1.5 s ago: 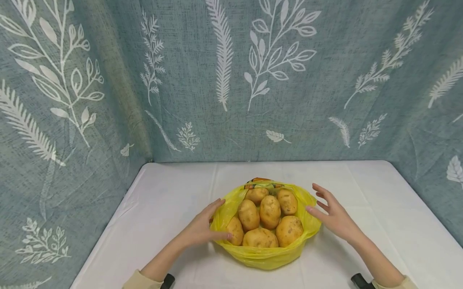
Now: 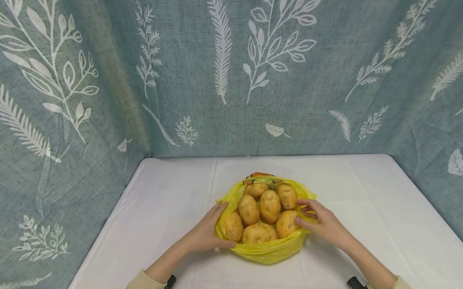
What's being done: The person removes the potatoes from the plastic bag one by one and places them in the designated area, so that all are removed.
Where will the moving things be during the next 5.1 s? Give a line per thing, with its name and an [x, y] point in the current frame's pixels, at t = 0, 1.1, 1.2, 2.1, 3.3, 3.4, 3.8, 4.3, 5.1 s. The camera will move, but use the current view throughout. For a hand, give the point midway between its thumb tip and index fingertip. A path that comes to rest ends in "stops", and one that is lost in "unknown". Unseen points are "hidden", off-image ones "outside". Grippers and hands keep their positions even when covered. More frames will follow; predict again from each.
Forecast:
large yellow potato: [288, 224] [290, 223] [290, 223] [291, 224] [291, 224] [291, 224] [291, 223] [291, 221] [294, 215]
right hand: [284, 208] [282, 213] [282, 214] [282, 218] [284, 217] [284, 216] [285, 216] [286, 214] [290, 206]

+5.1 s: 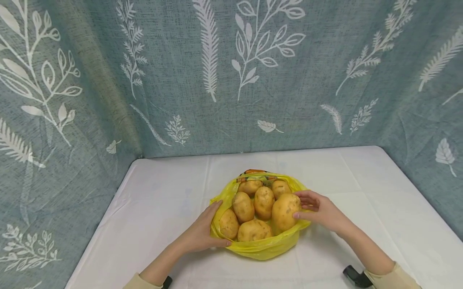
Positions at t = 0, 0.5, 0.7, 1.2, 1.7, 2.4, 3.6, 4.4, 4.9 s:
large yellow potato: [287, 211] [292, 206] [295, 203] [304, 199] [313, 192] [322, 186] stops
right hand: [283, 202] [289, 196] [292, 193] [300, 188] [309, 182] [317, 177] [314, 175] [312, 182] [310, 180]

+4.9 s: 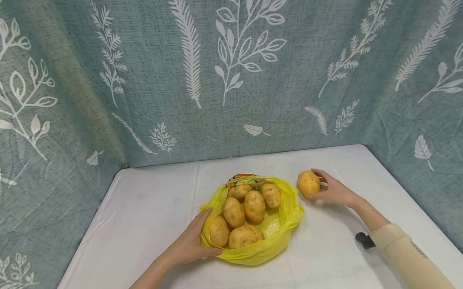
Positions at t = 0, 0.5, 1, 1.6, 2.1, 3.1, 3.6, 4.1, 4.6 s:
right hand: [298, 181] [298, 181] [299, 181] [301, 175] [304, 173] [285, 175] [271, 185] [261, 193] [254, 201]

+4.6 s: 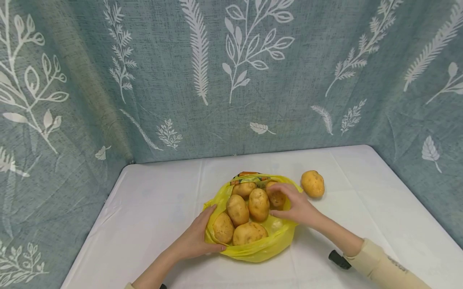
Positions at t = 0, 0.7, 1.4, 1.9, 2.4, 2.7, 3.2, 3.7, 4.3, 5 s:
oval yellow potato: [259, 205] [259, 205] [259, 204] [259, 204] [260, 204] [259, 204] [260, 205] [261, 204] [266, 200] [275, 196]
right hand: [258, 199] [252, 203] [251, 204] [250, 203] [250, 203] [251, 203] [252, 202] [255, 200] [261, 196] [270, 191]

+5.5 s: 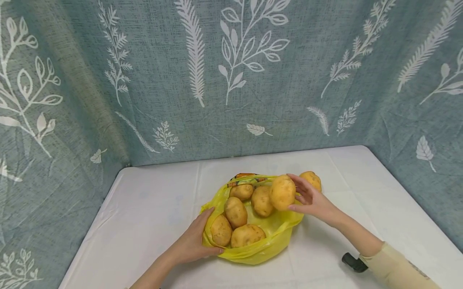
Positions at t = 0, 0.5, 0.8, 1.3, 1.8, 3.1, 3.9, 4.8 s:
oval yellow potato: [283, 193] [294, 190] [302, 186] [311, 183] [322, 181] [335, 182] stops
right hand: [277, 188] [289, 186] [296, 182] [306, 180] [315, 177] [327, 179] stops

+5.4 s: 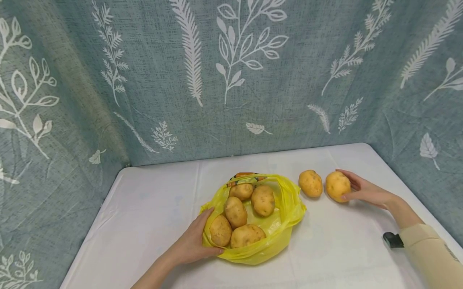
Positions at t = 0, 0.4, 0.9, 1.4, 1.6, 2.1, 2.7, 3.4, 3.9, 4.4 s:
right hand: [327, 182] [325, 180] [324, 177] [324, 177] [325, 177] [325, 176] [325, 175] [325, 175] [328, 174] [332, 169]

